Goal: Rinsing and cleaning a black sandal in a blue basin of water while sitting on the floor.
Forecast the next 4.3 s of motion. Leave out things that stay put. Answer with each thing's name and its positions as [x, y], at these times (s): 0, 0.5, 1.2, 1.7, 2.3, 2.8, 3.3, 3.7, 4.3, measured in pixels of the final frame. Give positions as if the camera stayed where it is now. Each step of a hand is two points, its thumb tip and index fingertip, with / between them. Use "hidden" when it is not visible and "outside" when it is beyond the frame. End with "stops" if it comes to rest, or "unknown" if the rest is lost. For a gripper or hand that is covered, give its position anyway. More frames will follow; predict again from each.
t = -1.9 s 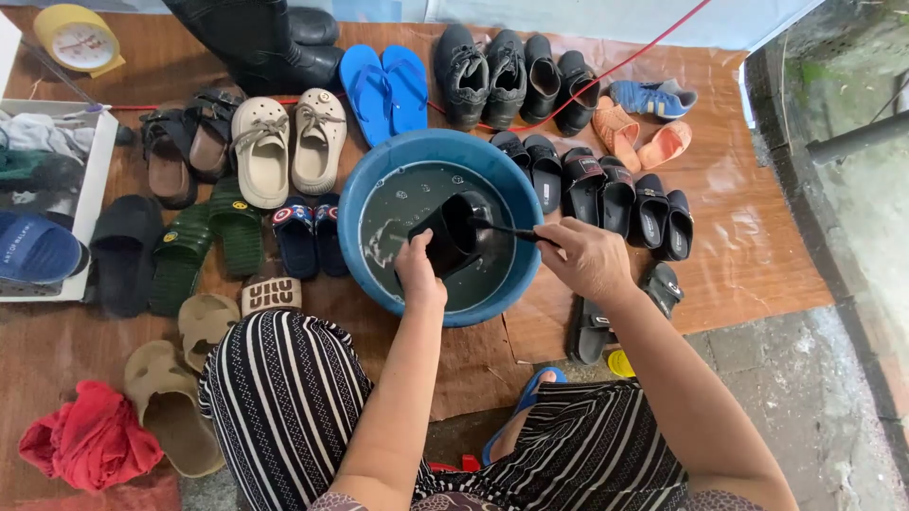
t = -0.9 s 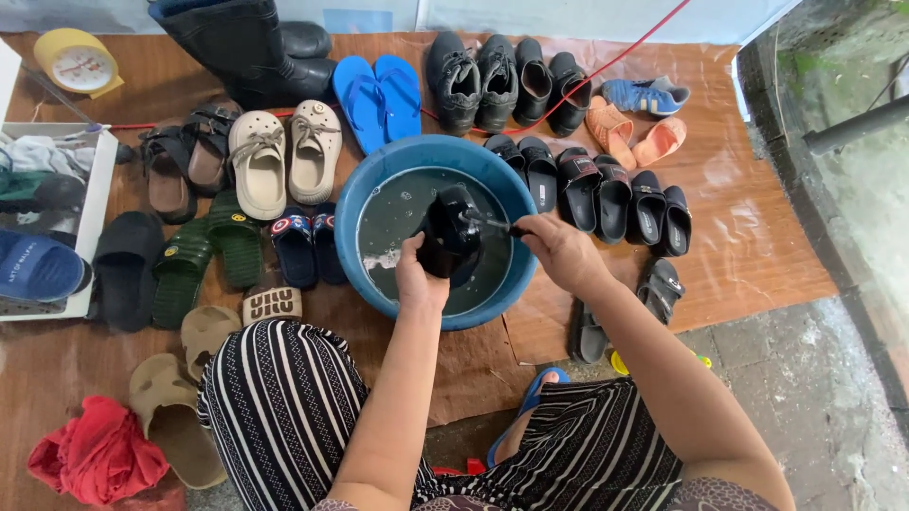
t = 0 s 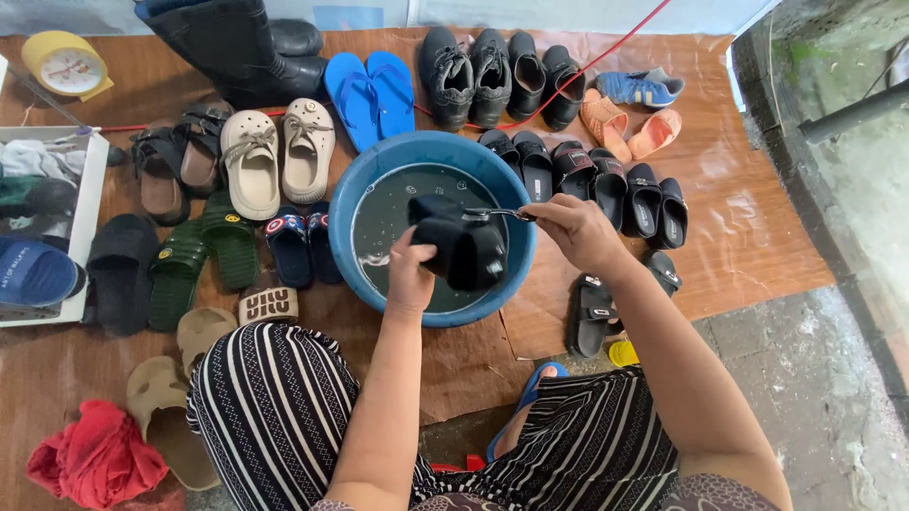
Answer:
black slide sandal: [457, 244] [453, 239] [458, 226] [401, 217] [408, 239] [418, 231] [410, 228] [404, 214] [410, 215]
black toothbrush: [503, 213] [510, 203] [495, 224] [468, 246] [450, 237] [469, 201] [483, 186] [456, 229] [475, 191]
left hand: [434, 245]/[432, 227] [450, 236]/[439, 217] [465, 257]/[430, 225] [378, 247]/[369, 185] [378, 247]/[388, 195] [373, 240]/[397, 182] [352, 243]/[386, 181] [357, 226]/[369, 169] [356, 223]/[374, 164]
right hand: [538, 217]/[524, 209] [506, 248]/[519, 226] [493, 260]/[518, 239] [490, 256]/[476, 243] [480, 252]/[472, 237] [497, 220]/[485, 204] [503, 208]/[495, 194] [474, 242]/[468, 226] [498, 219]/[492, 203]

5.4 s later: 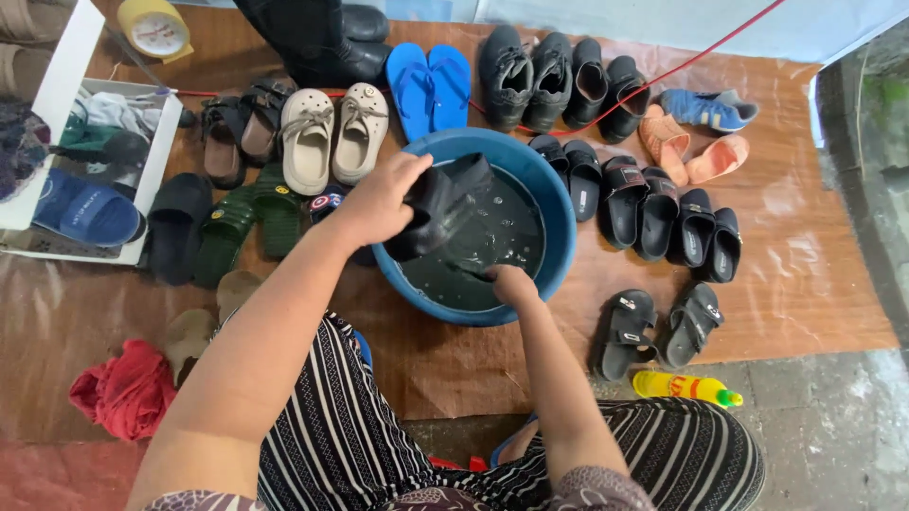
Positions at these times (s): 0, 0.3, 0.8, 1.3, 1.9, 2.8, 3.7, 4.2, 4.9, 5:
black slide sandal: [440, 206] [417, 198] [425, 209] [428, 213] [431, 206] [435, 214] [422, 206] [427, 222] stops
black toothbrush: [470, 271] [497, 231] [501, 218] [497, 214] [487, 227] [515, 222] [477, 249] [494, 220] [491, 219] [487, 227]
left hand: [396, 200]/[436, 150] [379, 194]/[409, 145] [389, 198]/[421, 154] [393, 203]/[433, 158] [394, 195]/[427, 148] [385, 204]/[425, 156] [383, 197]/[419, 147] [393, 207]/[427, 160] [392, 211]/[436, 166] [392, 210]/[434, 165]
right hand: [499, 283]/[484, 274] [523, 263]/[516, 243] [516, 251]/[513, 231] [513, 251]/[509, 231] [502, 254]/[499, 233] [524, 254]/[524, 237] [501, 275]/[493, 259] [511, 254]/[505, 230] [513, 254]/[505, 233] [506, 258]/[498, 237]

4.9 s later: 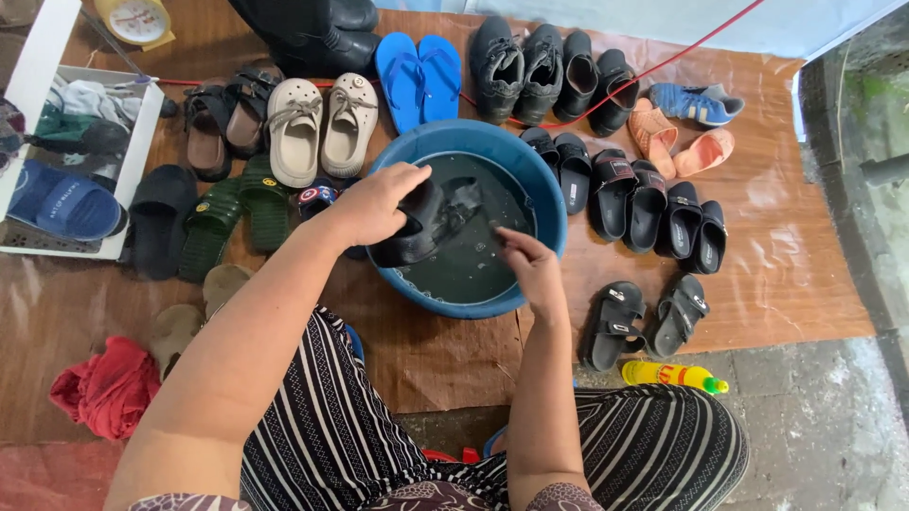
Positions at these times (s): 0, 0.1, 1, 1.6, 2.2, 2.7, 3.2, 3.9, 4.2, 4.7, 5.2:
black slide sandal: [425, 221] [426, 220] [429, 216] [431, 221] [465, 233] [458, 215] [442, 197] [428, 198] [432, 185] [431, 211] [435, 219]
black toothbrush: [487, 217] [483, 225] [495, 212] [502, 228] [531, 214] [523, 208] [519, 202] [514, 209] [509, 237] [500, 249] [491, 229]
left hand: [389, 208]/[432, 163] [389, 207]/[431, 163] [383, 204]/[424, 158] [385, 210]/[428, 164] [405, 251]/[428, 232] [445, 267]/[415, 240] [416, 221]/[396, 226] [404, 200]/[396, 217] [409, 207]/[395, 205] [422, 209]/[403, 213] [426, 235]/[409, 223]
right hand: [508, 252]/[500, 230] [502, 255]/[494, 234] [510, 247]/[507, 226] [514, 255]/[508, 239] [535, 247]/[532, 227] [531, 249]/[527, 227] [533, 246]/[531, 220] [532, 248]/[527, 222] [524, 265]/[522, 252] [510, 264]/[507, 246] [503, 246]/[495, 230]

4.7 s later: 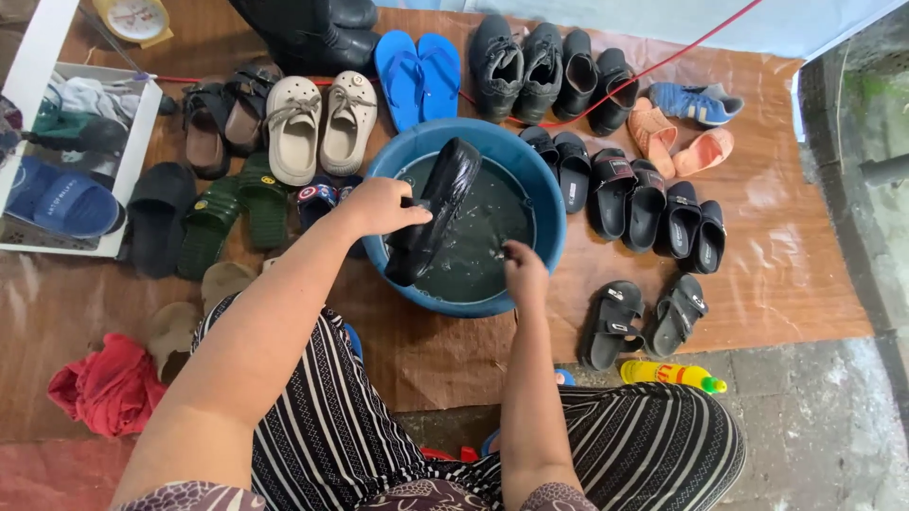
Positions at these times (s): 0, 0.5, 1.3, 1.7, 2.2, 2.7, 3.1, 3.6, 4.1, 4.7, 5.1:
black slide sandal: [433, 210] [437, 218] [444, 217] [439, 208] [446, 193] [447, 184] [444, 187] [440, 196] [442, 224] [440, 228] [432, 226]
black toothbrush: [501, 248] [493, 229] [475, 230] [521, 209] [526, 203] [521, 206] [525, 211] [514, 211] [540, 211] [509, 223] [517, 231]
left hand: [424, 208]/[405, 212] [428, 234]/[410, 222] [425, 247]/[413, 223] [416, 243]/[405, 227] [415, 218]/[409, 210] [415, 189]/[406, 212] [407, 187]/[401, 210] [421, 225]/[407, 211] [425, 250]/[411, 230] [422, 252]/[406, 236] [420, 248]/[403, 234]
right hand: [512, 264]/[508, 245] [504, 246]/[497, 229] [500, 252]/[496, 236] [533, 241]/[535, 224] [533, 237]/[534, 223] [529, 239]/[529, 225] [532, 242]/[531, 229] [522, 243]/[521, 226] [547, 247]/[549, 229] [521, 246]/[518, 235] [526, 250]/[526, 240]

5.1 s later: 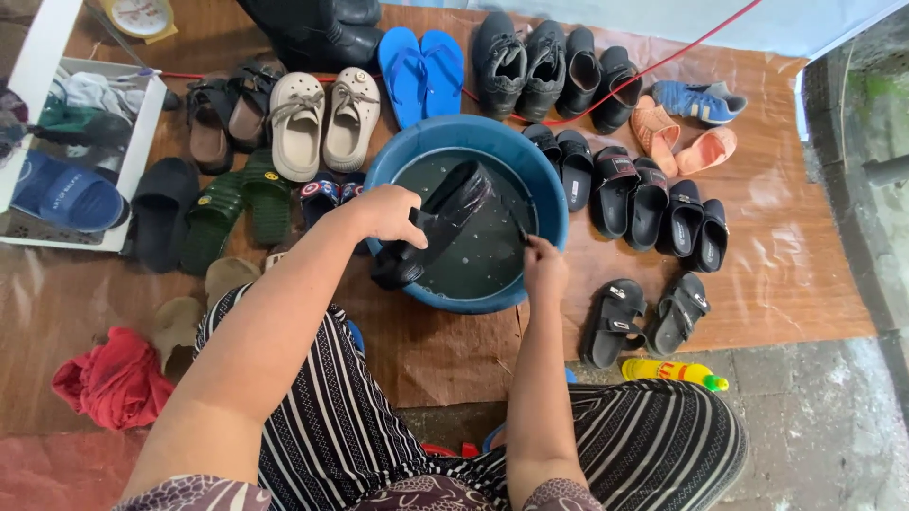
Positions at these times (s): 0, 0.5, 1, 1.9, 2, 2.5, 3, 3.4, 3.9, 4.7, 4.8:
black slide sandal: [435, 224] [416, 204] [427, 226] [470, 220] [477, 219] [495, 215] [482, 209] [451, 189] [422, 177] [433, 175] [430, 172]
black toothbrush: [520, 230] [484, 231] [509, 217] [467, 204] [481, 199] [534, 215] [511, 206] [504, 219] [488, 221] [464, 220] [479, 218]
left hand: [423, 246]/[406, 232] [411, 206]/[402, 209] [420, 226]/[404, 222] [453, 230]/[459, 226] [451, 231]/[464, 219] [447, 203]/[436, 200] [464, 187]/[452, 194] [455, 187]/[437, 179] [443, 174]/[411, 159] [461, 181]/[429, 161] [460, 180]/[425, 158]
right hand: [528, 249]/[528, 239] [506, 263]/[499, 244] [521, 249]/[519, 230] [459, 249]/[451, 247] [465, 245]/[459, 248] [506, 236]/[505, 231] [485, 238]/[484, 233] [503, 251]/[507, 226] [497, 257]/[496, 238] [467, 249]/[466, 224] [484, 252]/[486, 230]

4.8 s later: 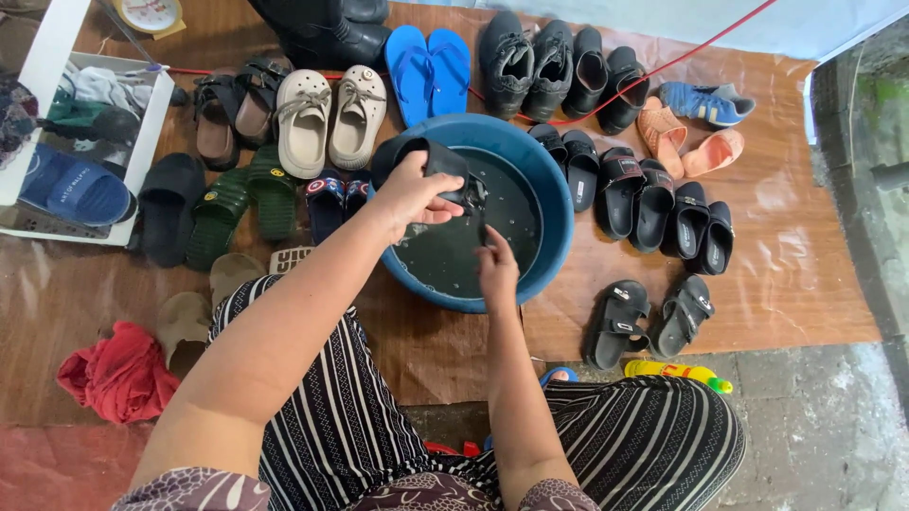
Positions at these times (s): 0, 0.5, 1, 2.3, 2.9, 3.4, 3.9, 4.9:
black slide sandal: [430, 170] [434, 175] [420, 150] [451, 149] [448, 144] [448, 146] [456, 152] [448, 143]
black toothbrush: [480, 217] [474, 217] [459, 217] [490, 216] [481, 221] [512, 201] [510, 197] [483, 246]
left hand: [460, 178]/[426, 157] [458, 181]/[426, 160] [457, 175]/[429, 144] [461, 206]/[459, 162] [458, 200]/[456, 160] [456, 199]/[455, 163] [460, 202]/[455, 171] [456, 194]/[450, 162]
right hand: [485, 251]/[486, 229] [477, 248]/[483, 224] [465, 250]/[471, 224] [497, 238]/[502, 207] [487, 243]/[490, 212] [512, 246]/[519, 217] [507, 241]/[513, 214] [494, 275]/[490, 255]

